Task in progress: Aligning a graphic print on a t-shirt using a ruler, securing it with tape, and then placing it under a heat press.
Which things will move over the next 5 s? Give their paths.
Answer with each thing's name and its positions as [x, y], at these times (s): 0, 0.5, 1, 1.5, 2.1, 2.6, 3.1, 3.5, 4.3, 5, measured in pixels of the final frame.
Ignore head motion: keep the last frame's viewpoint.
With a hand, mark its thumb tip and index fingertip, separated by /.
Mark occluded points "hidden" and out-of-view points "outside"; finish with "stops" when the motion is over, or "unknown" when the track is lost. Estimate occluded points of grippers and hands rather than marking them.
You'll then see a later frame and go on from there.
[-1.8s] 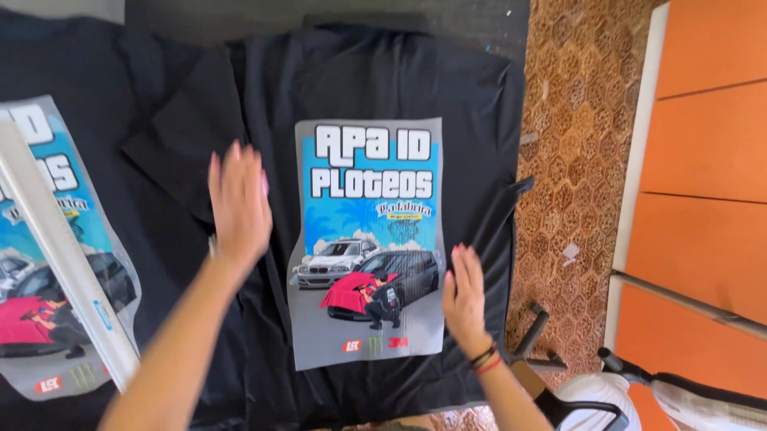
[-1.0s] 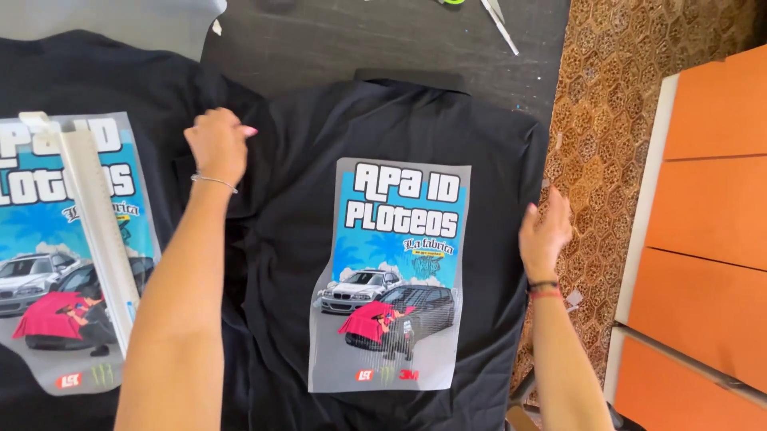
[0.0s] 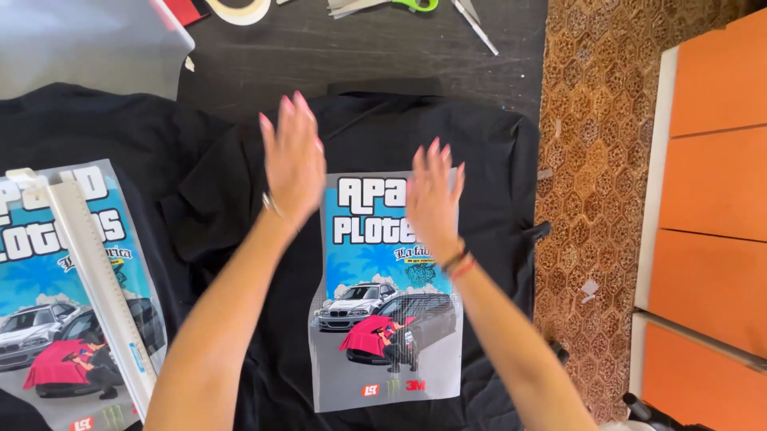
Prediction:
masking tape roll: [238, 5] [238, 5] [238, 5] outside outside outside outside outside outside outside
strip of masking tape: hidden hidden hidden hidden hidden hidden hidden outside outside [502, 367]
left hand: [316, 140]/[312, 112] [364, 258]/[361, 228] [349, 204]/[349, 199] [254, 37]/[257, 22] [342, 367]/[360, 367] outside outside outside outside [364, 406]/[364, 346]
right hand: [412, 181]/[418, 150] [397, 266]/[405, 236] [397, 265]/[409, 233] [399, 264]/[411, 231] [434, 361]/[442, 308] outside outside outside outside [488, 422]/[530, 353]

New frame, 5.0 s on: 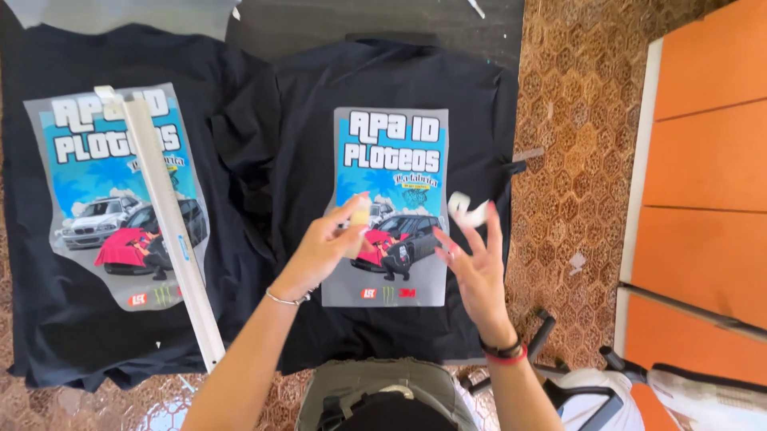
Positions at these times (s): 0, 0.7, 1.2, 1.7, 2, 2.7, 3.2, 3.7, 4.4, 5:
masking tape roll: [357, 227] [385, 354] [344, 359] [350, 317] [353, 292] [327, 199] [275, 11] [286, 39] stops
strip of masking tape: [465, 213] [446, 316] [394, 311] [390, 299] [386, 273] [425, 241] [442, 219] [419, 241] [288, 332] [250, 362]
strip of masking tape: hidden hidden hidden hidden hidden [436, 273] [431, 278] [448, 308] [472, 347] hidden
left hand: [363, 227]/[365, 191] [400, 359]/[381, 302] [378, 363]/[374, 359] [375, 335]/[360, 353] [377, 315]/[379, 313] [332, 186]/[317, 201] [297, 52]/[290, 20] [419, 260]/[417, 248] [305, 337]/[285, 341] [275, 357]/[254, 371]
right hand: [452, 247]/[487, 207] [407, 354]/[472, 311] [389, 369]/[422, 314] [384, 343]/[411, 298] [385, 316]/[404, 263] [415, 263]/[439, 248] [442, 250]/[460, 218] [449, 261]/[431, 224] [469, 317]/[467, 327] [491, 344]/[496, 350]

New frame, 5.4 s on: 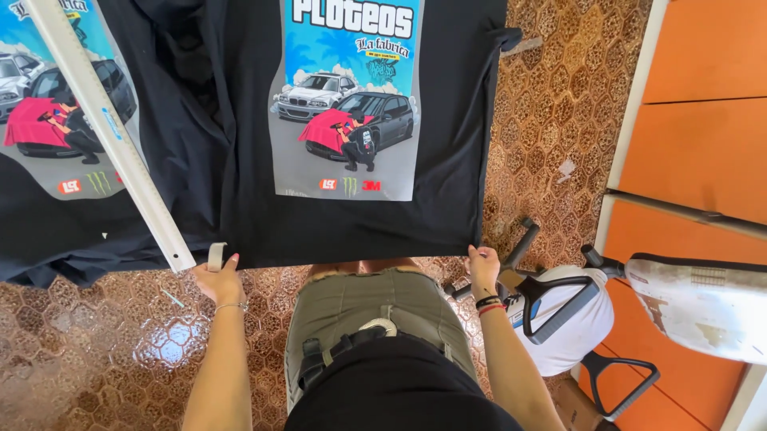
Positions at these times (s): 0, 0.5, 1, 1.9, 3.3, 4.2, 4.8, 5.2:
black collared t-shirt: [354, 98] [356, 95] [360, 83] [359, 74] [359, 65] [359, 96] [358, 107] [360, 122]
strip of masking tape: [216, 255] [220, 251] [185, 253] [186, 35] [206, 113] [221, 269] stops
left hand: [236, 254]/[213, 264] [237, 247]/[223, 257] [197, 241]/[184, 255] [197, 42]/[177, 41] [215, 121]/[196, 122] [240, 254]/[232, 277] [235, 261]/[234, 263] [241, 255]/[230, 268]
right hand: [471, 246]/[476, 251] [475, 239]/[484, 246] [493, 220]/[495, 223] [503, 80]/[504, 82] [488, 154]/[495, 168] [465, 248]/[468, 244] [467, 246]/[463, 253] [463, 246]/[461, 255]

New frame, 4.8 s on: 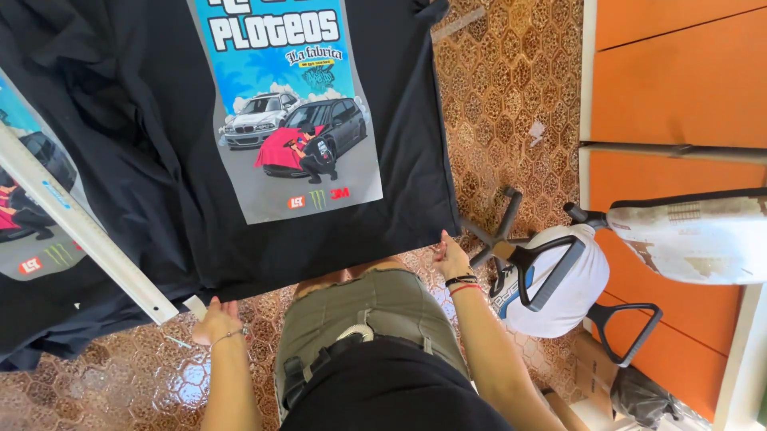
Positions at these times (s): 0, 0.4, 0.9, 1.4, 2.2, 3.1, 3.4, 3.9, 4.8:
black collared t-shirt: [300, 114] [306, 129] [307, 134] [303, 119] [299, 103] stops
strip of masking tape: [195, 306] [198, 301] [192, 309] [186, 308] [234, 283] [296, 238] [306, 243] stops
left hand: [210, 296]/[210, 297] [216, 288]/[208, 303] [206, 291]/[207, 299] [199, 294]/[197, 308] [231, 278]/[222, 291] [287, 233]/[277, 231] [296, 234]/[287, 235] stops
right hand: [442, 230]/[440, 237] [438, 231]/[437, 240] [445, 229]/[446, 234] [468, 230]/[474, 236] [445, 208]/[460, 192] [391, 158]/[397, 162] [385, 163]/[392, 163] [393, 159]/[397, 160] [515, 167]/[512, 173]

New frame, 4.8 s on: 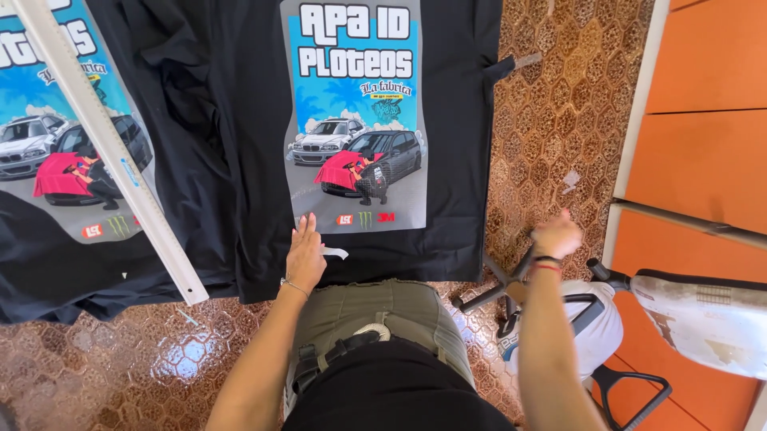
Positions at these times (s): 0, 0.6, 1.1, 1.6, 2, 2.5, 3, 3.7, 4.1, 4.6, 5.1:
strip of masking tape: [336, 253] [314, 234] [292, 212] [284, 212] [196, 30] outside outside [283, 264] [296, 279] [316, 276] [306, 278]
strip of masking tape: hidden [476, 257] [417, 246] [421, 241] [426, 247] [427, 259] [455, 188] hidden hidden [479, 299] [489, 298]
left hand: [324, 244]/[319, 242] [312, 241]/[301, 235] [299, 219]/[286, 220] [291, 217]/[276, 219] [236, 79]/[187, 45] outside outside [295, 289]/[283, 261] [305, 292]/[297, 274] [311, 286]/[316, 274] [308, 284]/[309, 275]
right hand: [550, 217]/[546, 223] [478, 226]/[480, 223] [415, 219]/[421, 219] [414, 215]/[421, 216] [418, 215]/[430, 217] [418, 225]/[432, 229] [450, 156]/[454, 161] [448, 265]/[447, 280] [450, 270]/[456, 277] [474, 272]/[477, 273] [478, 272]/[483, 275]

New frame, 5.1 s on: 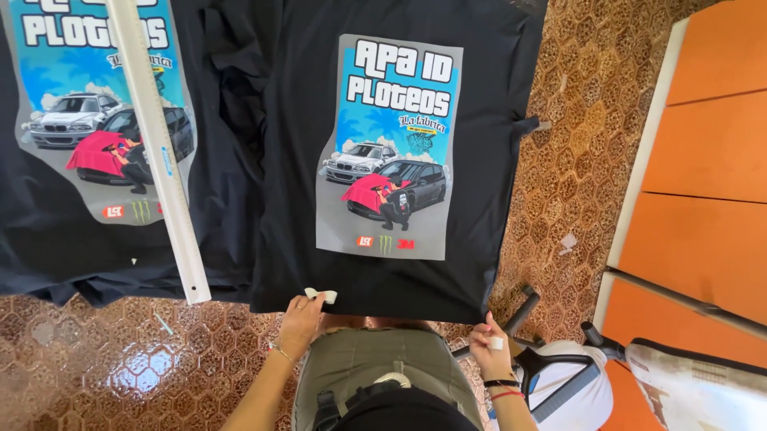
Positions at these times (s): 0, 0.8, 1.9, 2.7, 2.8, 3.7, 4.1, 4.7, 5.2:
black collared t-shirt: [388, 150] [399, 150] [402, 134] [396, 148] [396, 146] [399, 136] [400, 129] [398, 146] [398, 146]
strip of masking tape: [320, 295] [253, 113] outside outside outside outside outside outside [412, 130]
strip of masking tape: [495, 344] hidden [527, 29] [534, 45] [530, 37] [526, 41] outside outside hidden
left hand: [321, 302]/[324, 292] [269, 134]/[248, 115] outside outside outside outside outside outside [397, 127]/[400, 128]
right hand: [487, 315]/[491, 319] [499, 311]/[499, 324] [506, 1]/[508, 21] [524, 22]/[533, 22] [523, 6]/[535, 4] outside outside outside [446, 147]/[444, 142]

